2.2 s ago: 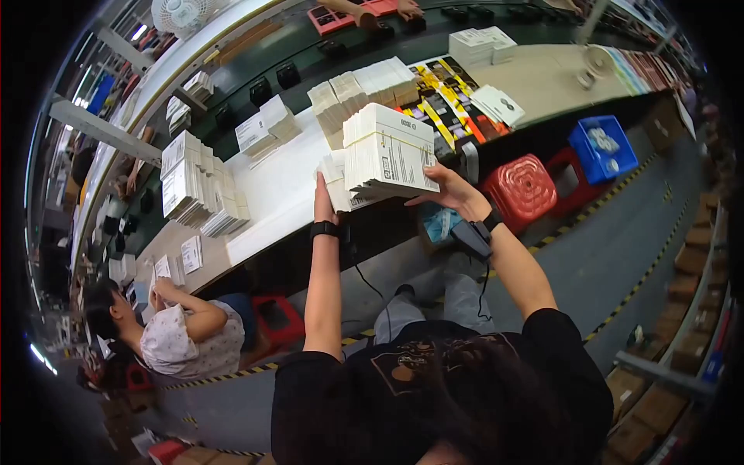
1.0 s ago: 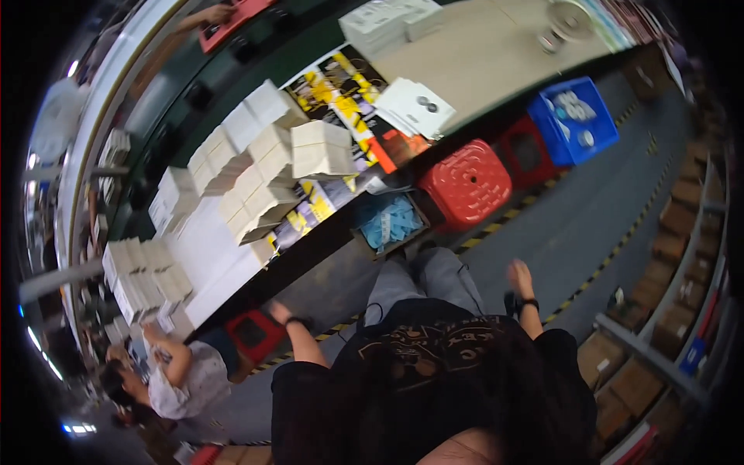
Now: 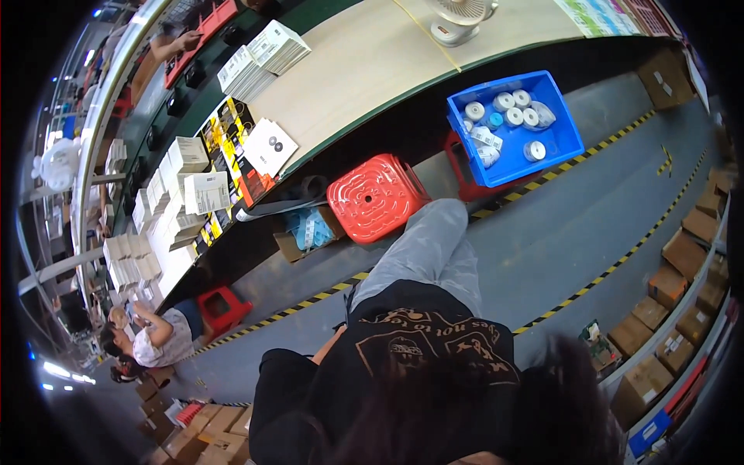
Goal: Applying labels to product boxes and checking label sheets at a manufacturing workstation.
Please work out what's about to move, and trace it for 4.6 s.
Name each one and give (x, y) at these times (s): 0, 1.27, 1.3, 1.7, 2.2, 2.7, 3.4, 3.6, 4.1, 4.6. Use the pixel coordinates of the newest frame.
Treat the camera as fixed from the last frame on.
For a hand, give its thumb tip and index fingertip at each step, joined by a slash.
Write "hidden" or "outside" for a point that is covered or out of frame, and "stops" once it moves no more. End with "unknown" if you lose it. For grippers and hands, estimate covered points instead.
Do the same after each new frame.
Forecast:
stack of flat white boxes: (206, 192) (206, 192) (206, 192) (206, 192) (209, 185) (208, 181) (211, 186) (213, 189) (241, 140) (295, 103)
yellow rubber band: (194, 191) (194, 191) (194, 191) (194, 191) (194, 191) (200, 181) (203, 145) (213, 124) hidden hidden
left hand: (329, 318)/(330, 319) (321, 274)/(326, 277) (321, 272)/(327, 275) (207, 289)/(205, 289) (220, 193)/(200, 190) (219, 183)/(192, 189) (220, 196)/(201, 197) (216, 200)/(197, 200) (246, 158)/(223, 148) (302, 118)/(288, 96)
right hand: (471, 202)/(467, 204) (502, 165)/(499, 168) (504, 167)/(500, 169) (425, 115)/(429, 111) (231, 148)/(214, 148) (208, 179)/(208, 171) (203, 144)/(210, 141) (216, 124)/(219, 119) (255, 78)/(256, 72) (306, 115)/(288, 88)

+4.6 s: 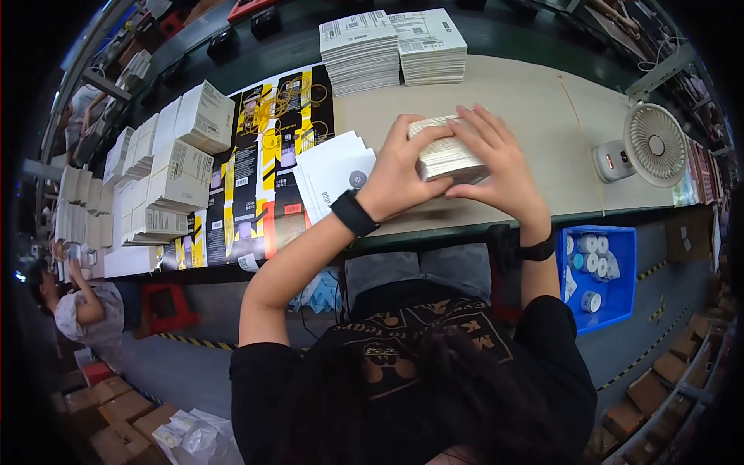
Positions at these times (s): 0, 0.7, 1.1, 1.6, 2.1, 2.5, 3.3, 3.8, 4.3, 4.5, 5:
stack of flat white boxes: (449, 150) (428, 159) (425, 159) (441, 166) (455, 176) (463, 200) (463, 191) (457, 173) stops
smaller stack of flat white boxes: hidden hidden hidden hidden (435, 124) (424, 114) (436, 124) (289, 161) (213, 193) (228, 184) (228, 184)
left hand: (450, 181)/(452, 132) outside outside (401, 215)/(413, 181) (432, 159)/(447, 128) (424, 147)/(437, 121) (450, 162)/(436, 117) (256, 106)/(238, 48) (267, 161)/(250, 141) (324, 176)/(306, 136) (309, 177)/(293, 167)
right hand: (455, 181)/(459, 120) (452, 182)/(433, 117) (456, 171)/(412, 121) (466, 176)/(423, 129) (475, 191)/(460, 160) (478, 211)/(466, 178) (484, 202)/(483, 154) (478, 186)/(512, 110) (474, 195)/(485, 125) (471, 196)/(481, 130) (473, 194)/(479, 138)

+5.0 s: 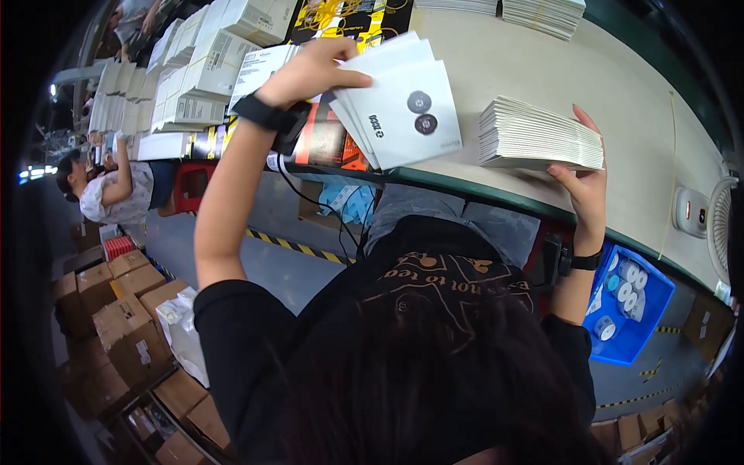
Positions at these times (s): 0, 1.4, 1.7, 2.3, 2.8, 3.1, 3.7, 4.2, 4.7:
stack of flat white boxes: (539, 136) (545, 139) (547, 140) (553, 117) (522, 82) (523, 103) (510, 71) (484, 88) (479, 91)
thin bunch of flat white boxes: (399, 102) (432, 122) (395, 83) (407, 117) (460, 80) (470, 92) (442, 100) (470, 115) (477, 119)
left hand: (364, 86)/(348, 71) (418, 109)/(401, 86) (341, 89)/(347, 67) (361, 126)/(382, 101) (482, 152)/(482, 105) (448, 102)/(415, 46) (410, 105)/(394, 74) (460, 110)/(429, 40) (468, 116)/(438, 30)
right hand: (547, 167)/(575, 109) (550, 160)/(573, 137) (551, 162)/(576, 143) (571, 129)/(586, 114) (513, 102)/(519, 87) (516, 104)/(513, 88) (503, 101)/(529, 74) (524, 123)/(521, 71) (551, 97)/(526, 58)

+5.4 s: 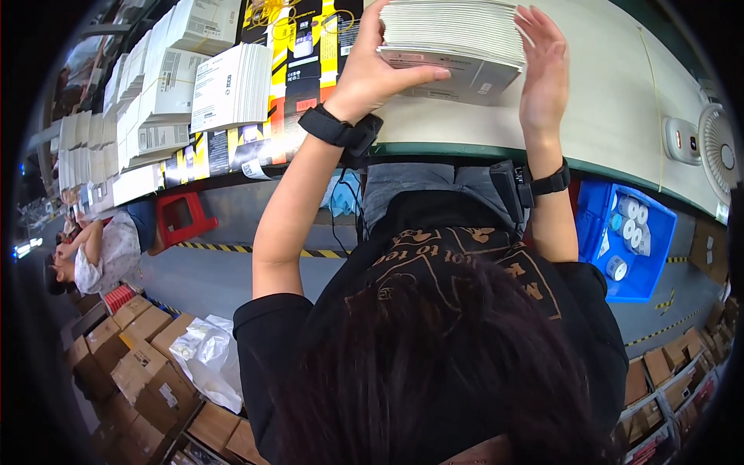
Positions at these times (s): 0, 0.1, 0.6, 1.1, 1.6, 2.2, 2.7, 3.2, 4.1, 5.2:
stack of flat white boxes: (451, 49) (449, 45) (443, 41) (445, 37) (444, 47) (428, 2) (443, 15) (438, 44) (330, 84) (421, 84)
thin bunch of flat white boxes: (449, 76) (448, 75) (445, 76) (445, 83) (621, 52) (487, 39) (458, 24) hidden hidden hidden
left hand: (446, 85)/outside (444, 75)/outside (442, 85)/(410, 2) (436, 90)/(408, 5) (437, 65)/(429, 30) outside (440, 20)/(415, 4) (426, 81)/(396, 17) (292, 82)/(287, 74) (471, 148)/(432, 72)
right hand: (530, 45)/(537, 12) (543, 64)/(549, 40) (521, 77)/(525, 65) (504, 93)/(508, 75) unknown

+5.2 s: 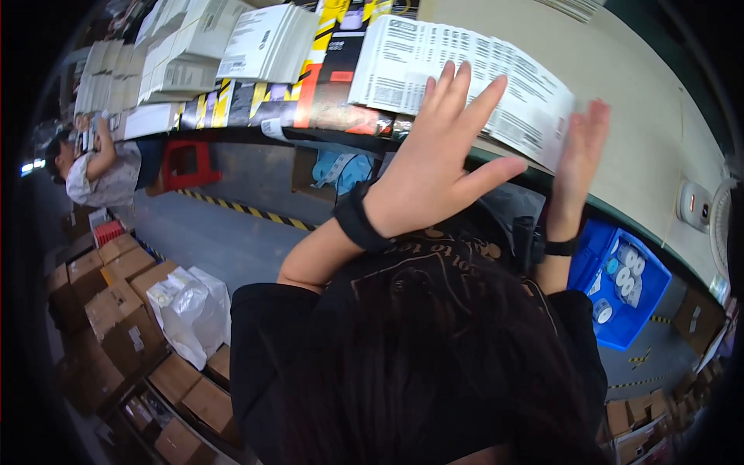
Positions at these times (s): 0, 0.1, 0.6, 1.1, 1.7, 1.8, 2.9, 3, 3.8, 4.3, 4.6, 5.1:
blue-backed label strip: (272, 127) (275, 127) (283, 127) (282, 135) (235, 146) (227, 149) (524, 190) (519, 189) (515, 191) (514, 186) (519, 188) (515, 165)
QR code sticker: hidden hidden hidden hidden hidden hidden (551, 131) (547, 130) (546, 131) (541, 130) (547, 127) (584, 145)
single flat white box: (544, 122) (548, 119) (548, 119) (548, 119) (548, 119) (548, 119) (548, 119) (548, 119) (548, 119) (548, 119) (548, 123) (583, 141)
left hand: (496, 155)/(477, 73) (349, 141)/(297, 98) (284, 136)/(282, 123) (275, 134)/(281, 128) (235, 127)/(240, 127) (227, 129)/(233, 128) (523, 195)/(511, 187) (519, 193)/(507, 187) (514, 193)/(501, 187) (513, 190)/(503, 186) (519, 187)/(510, 182) (516, 160)/(512, 150)
right hand: (574, 116)/(604, 104) (609, 134)/(634, 124) (621, 129)/(641, 112) (587, 120)/(605, 98) (550, 123)/(564, 94) (550, 122)/(562, 92) (559, 128)/(558, 130) (554, 125)/(553, 128) (550, 126)/(551, 128) (556, 126)/(581, 144) (549, 142)/(574, 139) (572, 165)/(590, 130)

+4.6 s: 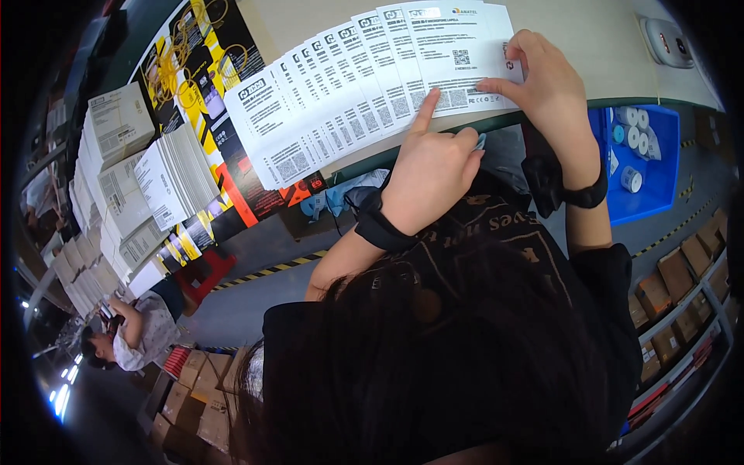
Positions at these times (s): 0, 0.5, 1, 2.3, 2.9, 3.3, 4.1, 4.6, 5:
blue-backed label strip: (479, 143) (458, 131) (452, 118) (440, 148) (439, 147) (442, 148) (442, 148) (449, 146) (452, 153)
QR code sticker: (467, 59) (520, 55) (523, 58) (523, 58) (523, 58) (523, 58) (523, 58) (523, 58) hidden
QR code sticker: hidden hidden (458, 123) (648, 69) (658, 71) (658, 72) (658, 73) (639, 78) (469, 73)
single flat white box: (465, 58) (516, 53) (524, 51) stops
left hand: (478, 148)/(465, 149) (454, 133)/(444, 124) (458, 115)/(448, 100) (446, 132)/(421, 147) (446, 136)/(424, 145) (449, 138)/(424, 148) (451, 137)/(425, 150) (455, 133)/(432, 144) (468, 147)/(442, 155)
right hand: (480, 76)/(506, 52) (520, 86)/(515, 36) (472, 139)/(469, 122) (664, 47)/(649, 67) (661, 42)/(658, 67) (661, 42)/(656, 65) (663, 43)/(660, 71) (651, 76)/(644, 79) (479, 65)/(485, 63)

